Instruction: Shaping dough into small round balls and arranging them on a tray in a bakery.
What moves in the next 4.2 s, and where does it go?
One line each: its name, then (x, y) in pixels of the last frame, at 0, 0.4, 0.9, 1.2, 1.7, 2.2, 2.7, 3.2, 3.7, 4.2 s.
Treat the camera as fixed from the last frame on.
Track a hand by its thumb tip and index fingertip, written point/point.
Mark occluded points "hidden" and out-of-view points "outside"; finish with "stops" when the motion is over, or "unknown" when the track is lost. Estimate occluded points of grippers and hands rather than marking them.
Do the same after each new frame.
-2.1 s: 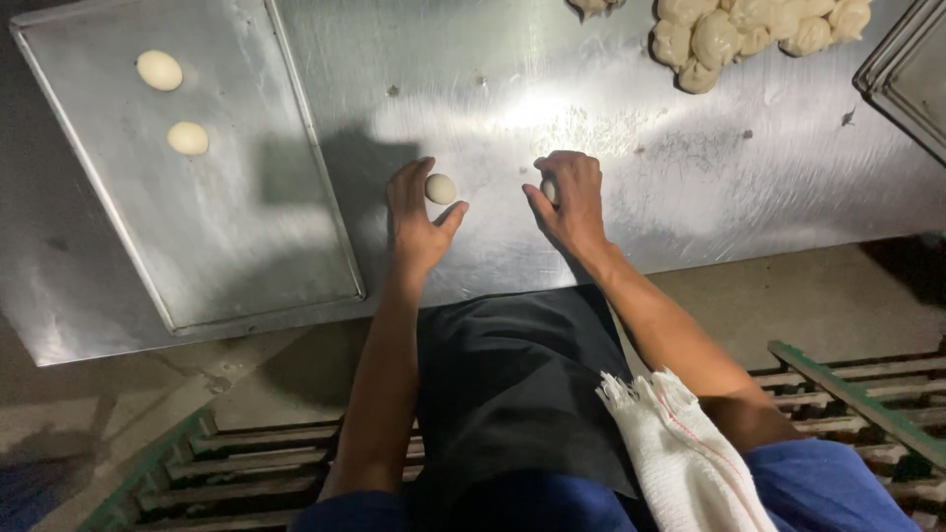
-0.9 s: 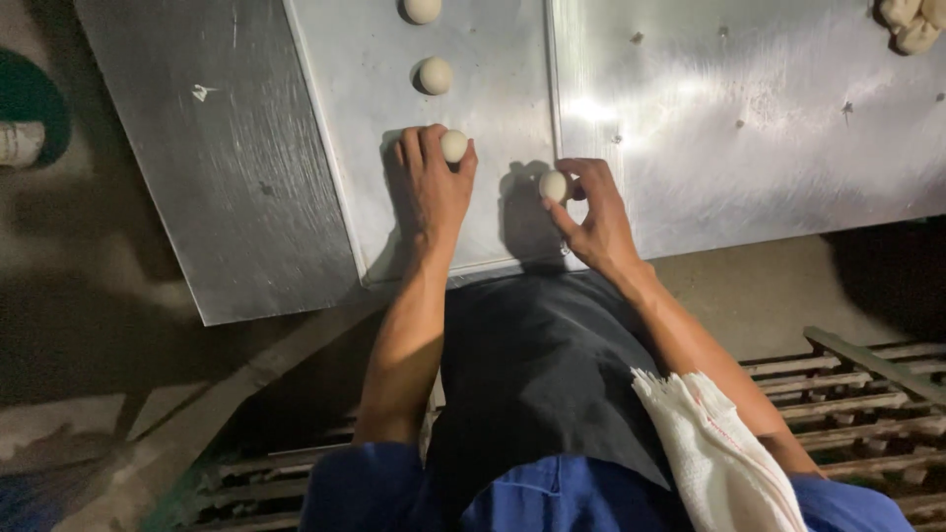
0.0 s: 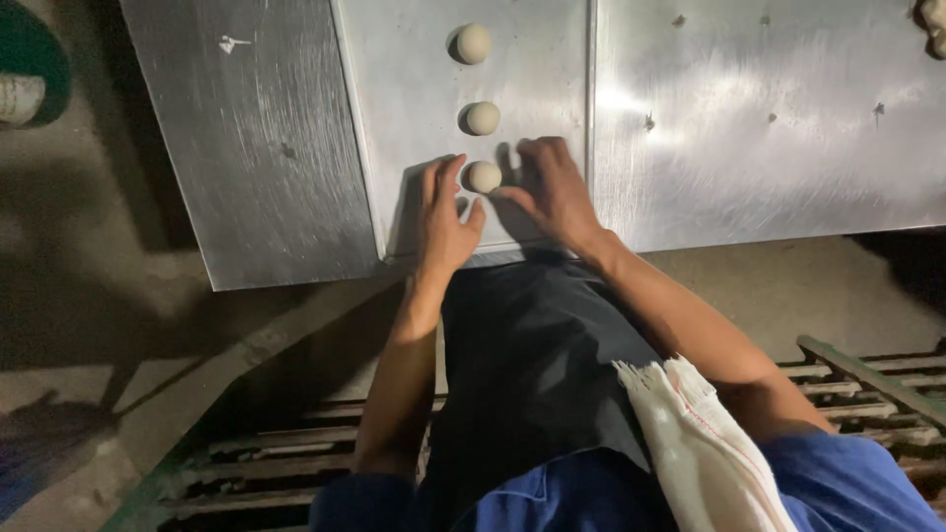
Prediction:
smooth round dough ball: (483, 177) (506, 178) (544, 183) (544, 183) (504, 166) (651, 137) stops
pale dough ball: hidden hidden hidden hidden outside outside outside (944, 172) hidden hidden
pale dough ball: hidden hidden hidden hidden hidden hidden outside (736, 138) hidden hidden
left hand: (478, 197)/(461, 155) (511, 186)/(496, 163) (521, 188)/(472, 165) (513, 209)/(477, 200) (496, 163)/(469, 159) (827, 58)/(835, 16) outside (743, 140)/(745, 125) (751, 48)/(755, 38) (742, 96)/(749, 86)
right hand: (504, 193)/(524, 147) (694, 170)/(708, 159) outside outside outside outside outside (934, 163)/outside (836, 81)/(850, 67) (797, 107)/(809, 93)

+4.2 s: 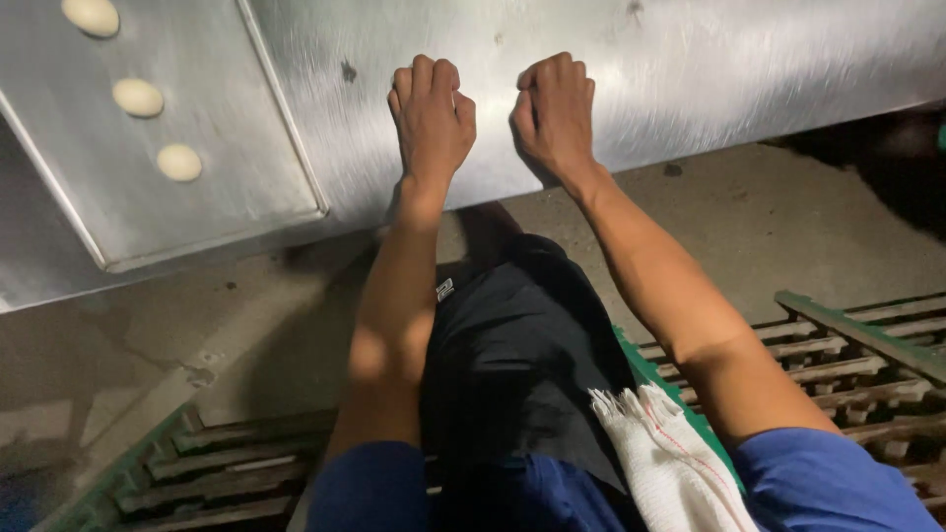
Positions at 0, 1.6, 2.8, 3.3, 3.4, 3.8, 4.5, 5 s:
left hand: (456, 98)/(450, 87) (516, 25)/(499, 20) (399, 43)/(397, 24) unknown
right hand: (527, 101)/(529, 84) (534, 26)/(542, 28) (627, 50)/(624, 31) unknown

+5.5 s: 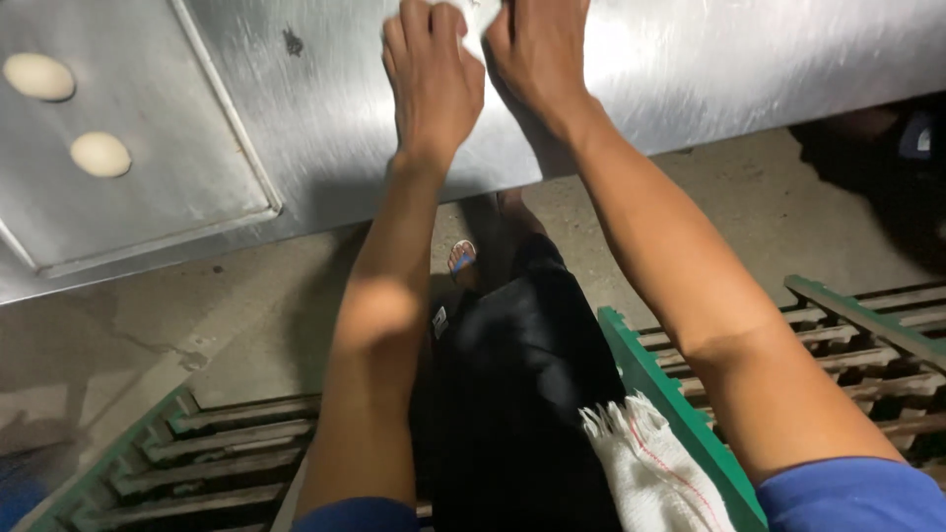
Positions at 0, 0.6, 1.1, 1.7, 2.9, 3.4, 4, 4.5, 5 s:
pale dough ball: hidden hidden hidden hidden hidden hidden (645, 21) (647, 36) (650, 50)
pale dough ball: hidden hidden hidden (443, 146) (493, 4) (402, 66) outside (434, 40) (472, 8)
left hand: (464, 49)/(456, 24) (398, 101)/(384, 75) outside (456, 141)/(443, 123) outside (412, 57)/(404, 33) outside (440, 38)/outside (502, 63)/outside
right hand: (501, 7)/(506, 1) (651, 50)/(655, 31) outside (603, 120)/(604, 92) outside (747, 35)/(754, 7) outside (710, 18)/outside (631, 42)/outside

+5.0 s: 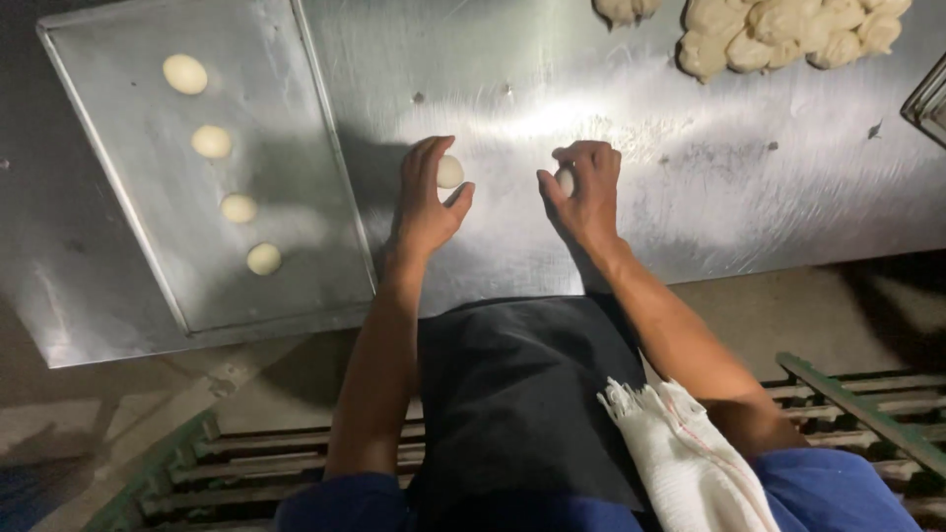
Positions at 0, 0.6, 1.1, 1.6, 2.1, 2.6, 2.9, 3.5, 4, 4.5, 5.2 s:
pale dough ball: (566, 180) (493, 192) (272, 135) (285, 136) (277, 99) stops
pale dough ball: (448, 171) (346, 223) (161, 184) (165, 183) (170, 169) (153, 132) stops
soft lump of dough: hidden hidden hidden hidden hidden (637, 4) outside (738, 117) (655, 165) (604, 165) (468, 196)
soft lump of dough: hidden hidden hidden hidden hidden (656, 18) (666, 12) (758, 141) (693, 164) (677, 176) (716, 202)
small rough dough piece: hidden hidden hidden hidden hidden outside outside (775, 108) outside hidden hidden
left hand: (470, 191)/(451, 146) (353, 229)/(322, 204) (158, 189)/(105, 174) (164, 192)/(105, 174) (172, 181)/(116, 162) (181, 221)/(119, 211) (350, 274)/(336, 254) (725, 138)/(750, 83) (668, 179)/(661, 158) (612, 171)/(594, 152) (482, 167)/(466, 160)
right hand: (548, 181)/(559, 162) (469, 208)/(482, 175) (234, 160)/(210, 125) (245, 160)/(228, 125) (419, 184)/(430, 159) (675, 112)/(704, 57) (681, 32)/outside (764, 141)/(781, 109) outside (667, 185)/(666, 164) (693, 206)/(716, 182)

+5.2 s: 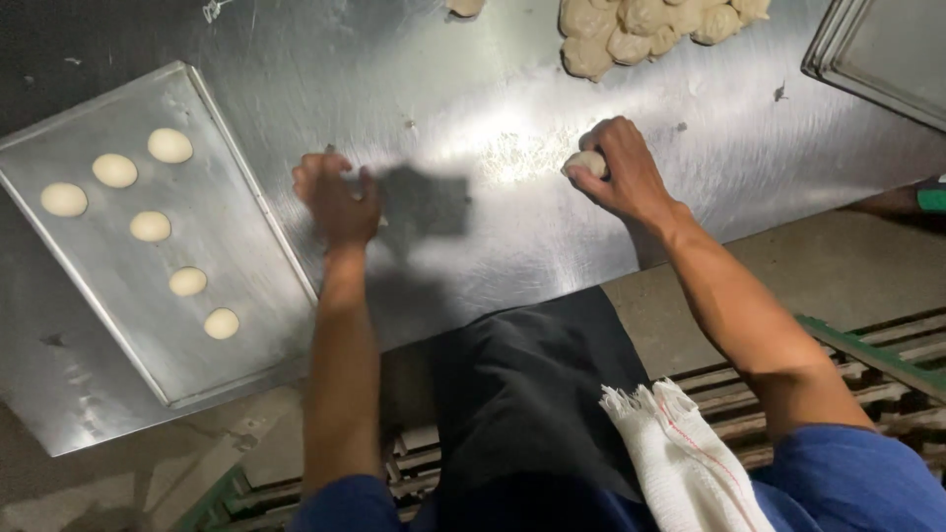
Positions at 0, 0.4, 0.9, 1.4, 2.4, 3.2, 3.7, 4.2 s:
soft lump of dough: (587, 164) (574, 177) (560, 191) (549, 202) hidden hidden hidden hidden
left hand: (367, 167)/(347, 163) (394, 141)/(381, 139) (397, 162)/(391, 159) (369, 223)/(364, 216) (418, 206)/(412, 201) (367, 219)/(364, 211) unknown
right hand: (571, 172)/(586, 144) (510, 120)/(518, 107) (472, 192)/(466, 179) (543, 194)/(550, 183) (456, 193)/(452, 182) (563, 178)/(561, 169) unknown

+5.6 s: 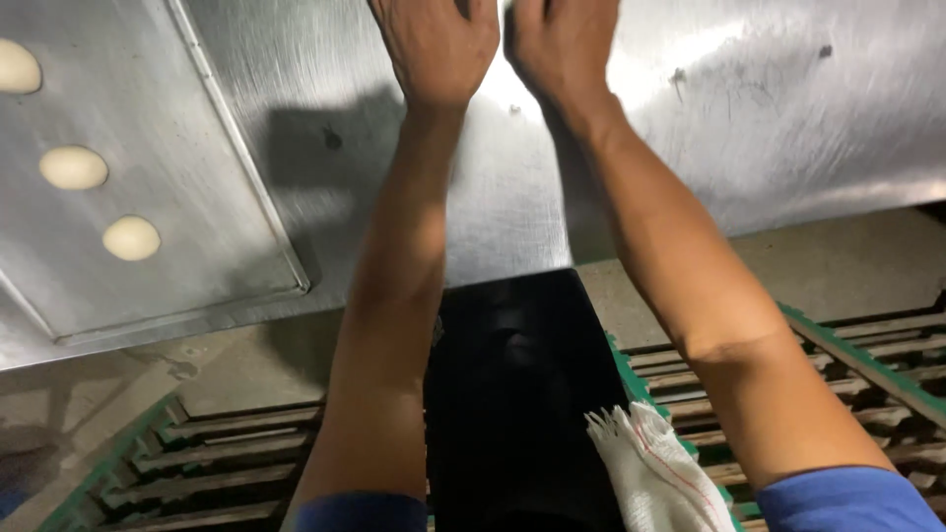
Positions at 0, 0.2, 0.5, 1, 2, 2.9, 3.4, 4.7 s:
soft lump of dough: hidden hidden hidden hidden (367, 109) (503, 39) (393, 142) (369, 93)

